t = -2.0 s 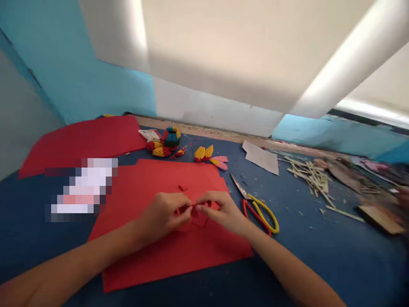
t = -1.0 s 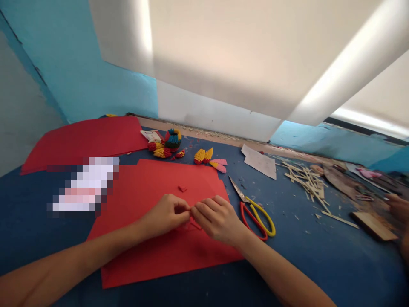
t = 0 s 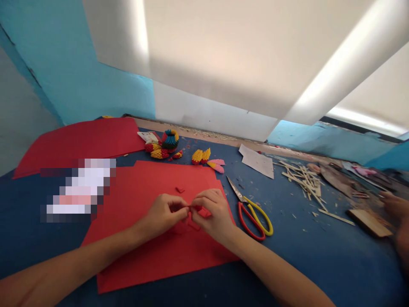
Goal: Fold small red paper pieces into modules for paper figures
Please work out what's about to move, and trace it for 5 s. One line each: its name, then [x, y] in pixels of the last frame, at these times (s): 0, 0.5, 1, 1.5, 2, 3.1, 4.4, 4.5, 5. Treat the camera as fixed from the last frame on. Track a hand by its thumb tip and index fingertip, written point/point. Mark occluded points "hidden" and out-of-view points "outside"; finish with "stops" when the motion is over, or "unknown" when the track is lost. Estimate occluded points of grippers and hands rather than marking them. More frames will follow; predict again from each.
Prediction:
small red folded paper piece: [190, 208] [186, 197] [186, 196] [187, 198] [191, 201] [190, 201] stops
left hand: [187, 209]/[187, 220] [183, 194]/[187, 201] [180, 193]/[182, 201] [180, 196]/[184, 203] [186, 202]/[186, 210] [185, 200]/[189, 205] [185, 198]/[184, 205] [186, 199]/[186, 206] [184, 201]/[185, 209]
right hand: [192, 207]/[191, 209] [191, 209]/[184, 196] [189, 212]/[181, 196] [185, 206]/[188, 204] [194, 203]/[193, 202] [193, 201]/[191, 203] [189, 203]/[186, 204] [189, 202]/[187, 204] [191, 201]/[188, 201]

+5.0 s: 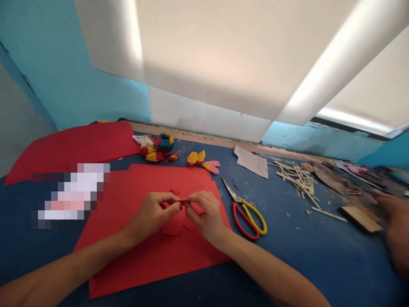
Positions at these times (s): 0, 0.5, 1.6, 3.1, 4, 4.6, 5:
small red folded paper piece: [183, 202] [180, 202] [184, 204] [187, 199] [189, 204] [189, 209] [189, 210]
left hand: [179, 203]/[180, 211] [180, 198]/[180, 209] [182, 205]/[179, 213] [181, 201]/[185, 198] [181, 205]/[185, 205] [180, 211]/[187, 210] [181, 213]/[188, 212]
right hand: [187, 203]/[183, 204] [187, 210]/[176, 204] [187, 205]/[184, 204] [196, 200]/[193, 198] [195, 203]/[193, 195] [194, 214]/[192, 217] [194, 214]/[191, 219]

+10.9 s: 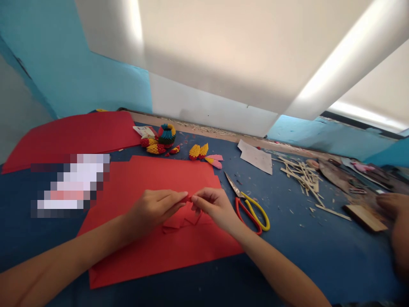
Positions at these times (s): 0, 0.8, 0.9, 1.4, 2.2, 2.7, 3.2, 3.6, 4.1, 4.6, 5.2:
small red folded paper piece: [189, 199] [189, 202] [189, 203] [176, 186] hidden hidden [177, 191] stops
small red paper rectangle: [192, 216] [192, 216] [192, 216] [191, 214] [189, 196] [188, 197] [187, 199] [187, 198] [186, 190] [185, 197] [183, 202]
left hand: [183, 203]/[186, 199] [181, 208]/[185, 207] [182, 205]/[185, 205] [174, 187]/[179, 181] [183, 209]/[182, 207] [183, 202]/[187, 198] [182, 204]/[182, 208] [186, 206]/[180, 212] [184, 195]/[182, 206] [185, 199]/[187, 202] [175, 207]/[185, 202]
right hand: [190, 198]/[192, 206] [186, 204]/[189, 213] [186, 201]/[188, 211] [193, 213]/[193, 202] [190, 195]/[194, 193] [187, 199]/[187, 195] [186, 200]/[190, 196] [189, 199]/[189, 191] [196, 194]/[192, 185] [188, 207]/[184, 207] [189, 206]/[183, 208]

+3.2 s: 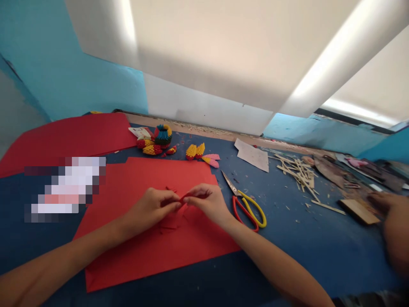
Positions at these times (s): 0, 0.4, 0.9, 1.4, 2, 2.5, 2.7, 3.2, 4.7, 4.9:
left hand: [179, 204]/[179, 209] [183, 206]/[178, 213] [181, 196]/[179, 207] [182, 199]/[184, 202] [172, 208]/[182, 202] [175, 202]/[179, 200] [177, 201]/[180, 201] [178, 204]/[181, 205] [176, 204]/[178, 211] [175, 204]/[176, 212]
right hand: [183, 200]/[187, 196] [186, 199]/[186, 191] [193, 194]/[188, 185] [185, 207]/[181, 207] [186, 206]/[180, 208] [181, 205]/[178, 203] [181, 203]/[180, 202] [185, 202]/[186, 205] [184, 203]/[181, 203] [185, 203]/[181, 204]

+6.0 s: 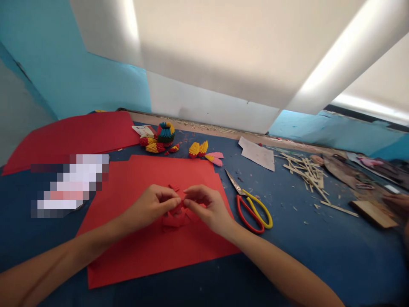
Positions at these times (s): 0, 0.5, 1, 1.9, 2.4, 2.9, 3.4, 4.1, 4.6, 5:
small red paper rectangle: [181, 199] [186, 210] [180, 196] [183, 196] [185, 198] [186, 194] [184, 203] stops
left hand: [182, 199]/[179, 214] [183, 213]/[181, 223] [183, 197]/[182, 209] [182, 200]/[179, 213] [185, 198]/[183, 211] [183, 192]/[181, 199] [184, 203]/[181, 210] [180, 204]/[179, 211] [182, 206]/[180, 216] [182, 203]/[182, 210]
right hand: [184, 201]/[183, 193] [185, 200]/[193, 183] [188, 208]/[185, 205] [185, 197]/[194, 193] [188, 198]/[183, 198] [190, 193]/[187, 188] [186, 200]/[183, 203] [185, 203]/[184, 205] [189, 203]/[184, 207] [184, 202]/[184, 203]

